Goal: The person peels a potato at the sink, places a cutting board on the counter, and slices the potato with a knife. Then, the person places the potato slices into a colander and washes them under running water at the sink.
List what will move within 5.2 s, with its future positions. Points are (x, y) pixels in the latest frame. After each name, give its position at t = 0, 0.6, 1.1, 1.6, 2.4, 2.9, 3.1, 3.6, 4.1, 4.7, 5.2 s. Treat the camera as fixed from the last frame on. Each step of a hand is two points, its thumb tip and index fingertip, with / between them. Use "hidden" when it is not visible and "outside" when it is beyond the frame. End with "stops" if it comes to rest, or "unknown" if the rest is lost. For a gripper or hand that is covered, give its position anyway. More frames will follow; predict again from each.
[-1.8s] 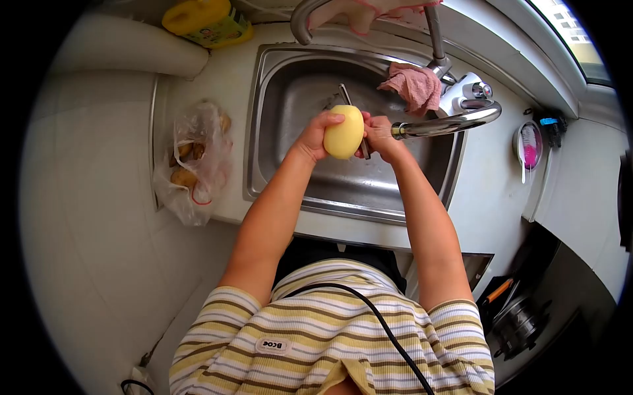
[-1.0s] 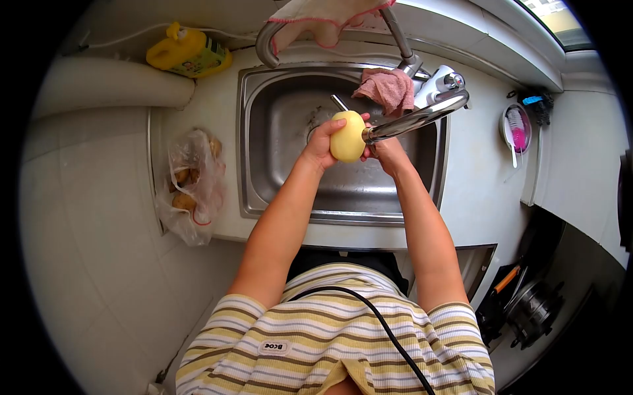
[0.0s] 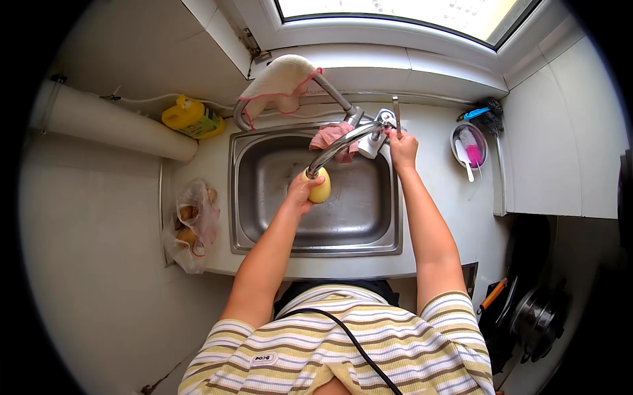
peeled potato: (316, 185) (303, 206) (284, 205) (284, 215) outside outside outside outside outside outside outside
metal peeler: (397, 117) (340, 209) (319, 204) (331, 233) outside outside outside outside outside outside hidden
left hand: (324, 177)/(319, 169) (305, 217)/(299, 201) (284, 221)/(283, 203) (287, 221)/(291, 208) outside outside outside outside outside outside outside
right hand: (391, 130)/(389, 133) (362, 217)/(359, 214) (333, 218)/(336, 214) (341, 242)/(340, 238) outside outside outside outside outside outside unknown

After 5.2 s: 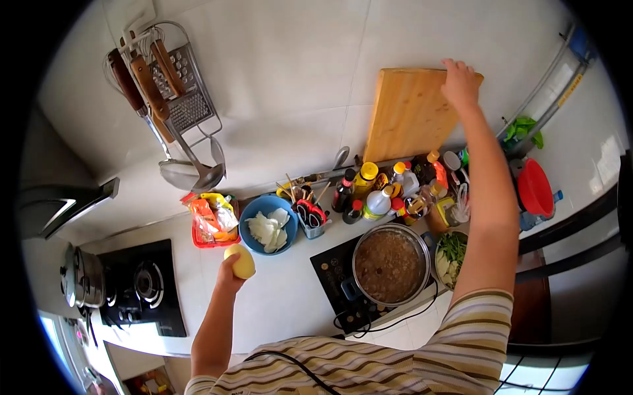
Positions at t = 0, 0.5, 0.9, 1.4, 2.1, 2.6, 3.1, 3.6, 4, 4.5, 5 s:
peeled potato: (239, 262) (263, 257) (263, 252) (233, 308) (164, 334) (187, 325) (201, 335) (216, 325) (219, 311) stops
wooden cutting board: (417, 114) (418, 111) (427, 86) (359, 200) (252, 333) (259, 344) (258, 338) (259, 314) (256, 304) stops
steel kitchen knife: (339, 161) (339, 161) (339, 161) (339, 161) (339, 161) (339, 161) (339, 161) (339, 161) (339, 161) (332, 161) (256, 247)
left hand: (238, 253)/(242, 249) (261, 249)/(266, 243) (265, 246)/(269, 239) (223, 311)/(237, 286) (160, 332)/(167, 325) (191, 325)/(191, 318) (206, 337)/(197, 319) (221, 327)/(213, 313) (226, 312)/(216, 300) (226, 309)/(215, 301) (220, 312)/(213, 305)
right hand: (450, 79)/(446, 65) (444, 74)/(440, 70) (463, 34)/(455, 29) unknown

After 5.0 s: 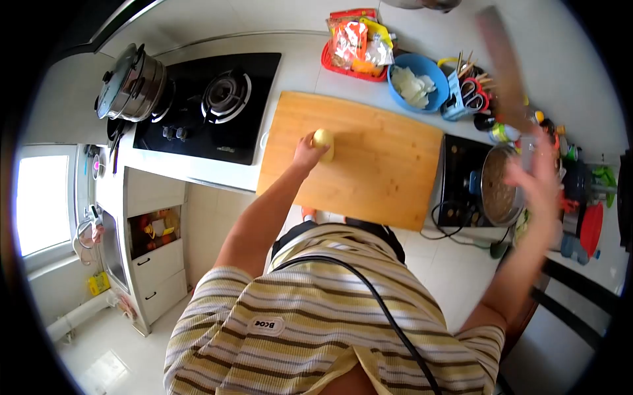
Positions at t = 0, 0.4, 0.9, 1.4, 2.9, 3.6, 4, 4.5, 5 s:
peeled potato: (322, 144) (324, 148) (330, 145) (334, 150) (328, 156) (333, 155) (323, 146) (326, 142) (325, 158)
steel kitchen knife: (506, 84) (340, 140) (351, 157) (349, 151) (344, 159) (366, 151) (354, 154) (357, 154) (343, 151)
left hand: (329, 144)/(319, 134) (321, 147)/(317, 147) (331, 147)/(319, 137) (335, 143)/(324, 139) (333, 156)/(324, 147) (334, 160)/(331, 146) (326, 153)/(319, 132) (318, 154)/(324, 137) (314, 172)/(328, 155)
right hand: (513, 164)/(520, 133) (349, 173)/(357, 178) (354, 181)/(359, 184) (351, 167)/(353, 165) (349, 190)/(350, 175) (365, 176)/(366, 160) (361, 176)/(360, 162) (363, 175)/(363, 163) (350, 172)/(350, 159)

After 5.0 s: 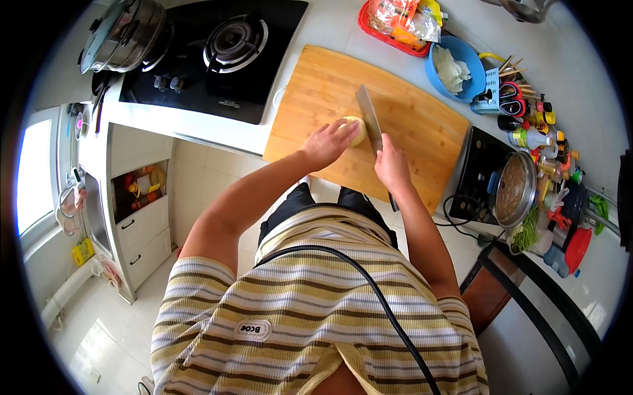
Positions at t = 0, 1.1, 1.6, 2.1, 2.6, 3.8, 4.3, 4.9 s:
peeled potato: (353, 130) (349, 131) (346, 128) (347, 128) (366, 125) stops
steel kitchen knife: (371, 124) (350, 130) (343, 122) (347, 122) (366, 131) (361, 118) (357, 110) (360, 115)
left hand: (338, 144)/(359, 128) (333, 147)/(346, 137) (331, 145)/(345, 134) (336, 145)/(348, 133) (346, 139)/(357, 129) (350, 136)/(359, 128) stops
right hand: (380, 151)/(382, 136) (365, 167)/(364, 151) (357, 159)/(359, 147) (358, 159)/(362, 143) (378, 164)/(379, 151) (379, 151)/(378, 136) (373, 144)/(373, 133) (377, 150)/(377, 135)

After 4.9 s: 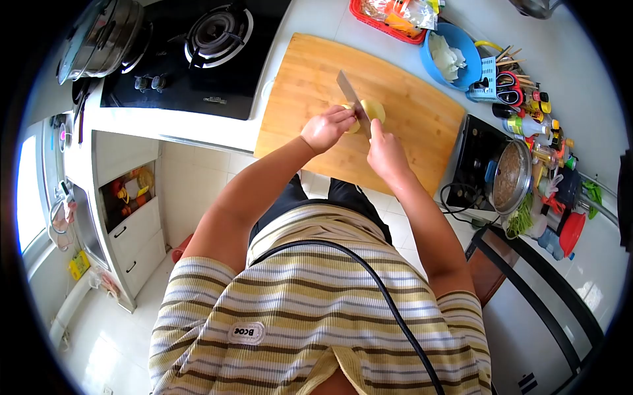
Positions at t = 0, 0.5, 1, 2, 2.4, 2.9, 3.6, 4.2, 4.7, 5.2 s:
steel kitchen knife: (356, 107) (349, 103) (356, 111) (354, 108) (350, 110) (349, 109) (344, 110) (348, 110) (348, 117) (341, 111)
left hand: (346, 128)/(354, 120) (345, 128)/(353, 120) (343, 128)/(352, 122) (347, 119)/(336, 114) (350, 120)/(336, 114) (347, 119)/(336, 113) (343, 121)/(335, 116) stops
right hand: (375, 143)/(375, 127) (366, 141)/(366, 127) (375, 148)/(376, 130) (370, 146)/(371, 128) (366, 148)/(367, 131) (365, 144)/(366, 128) (359, 145)/(361, 132) (366, 146)/(367, 133) (365, 153)/(366, 139) (357, 143)/(358, 132)

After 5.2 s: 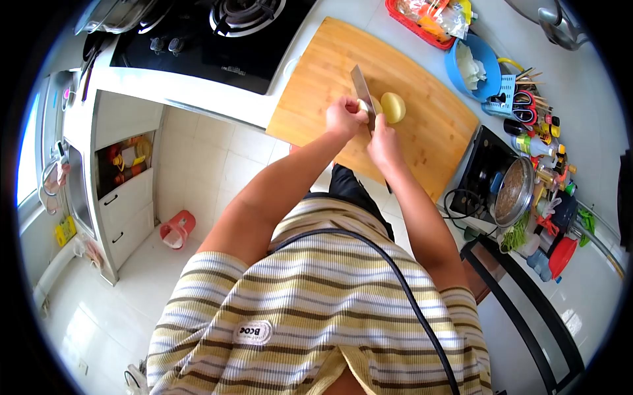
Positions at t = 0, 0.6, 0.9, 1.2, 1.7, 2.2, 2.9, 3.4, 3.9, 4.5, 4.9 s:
peeled potato: (379, 109) (381, 109) (382, 108) (382, 108) (383, 108) (385, 114) (390, 122) (379, 80) (365, 104) (369, 111) (369, 109)
steel kitchen knife: (365, 100) (371, 104) (370, 104) (365, 101) (361, 94) (407, 106) (354, 130) (393, 117) (383, 113) (389, 107) (386, 105)
left hand: (365, 115)/(357, 108) (363, 113)/(357, 107) (363, 113)/(355, 108) (363, 113)/(356, 109) (363, 113)/(356, 110) (365, 69)/(366, 65) (391, 121)/(412, 112) (378, 92)/(382, 71) (357, 108)/(351, 88) (375, 113)/(354, 100) (374, 112)/(354, 98)
right hand: (376, 134)/(379, 123) (384, 142)/(388, 128) (384, 142)/(386, 128) (379, 139)/(382, 126) (371, 132)/(375, 122) (406, 138)/(412, 122) (362, 148)/(362, 137) (392, 140)/(399, 130) (385, 138)/(391, 126) (390, 140)/(396, 126) (388, 143)/(393, 127)

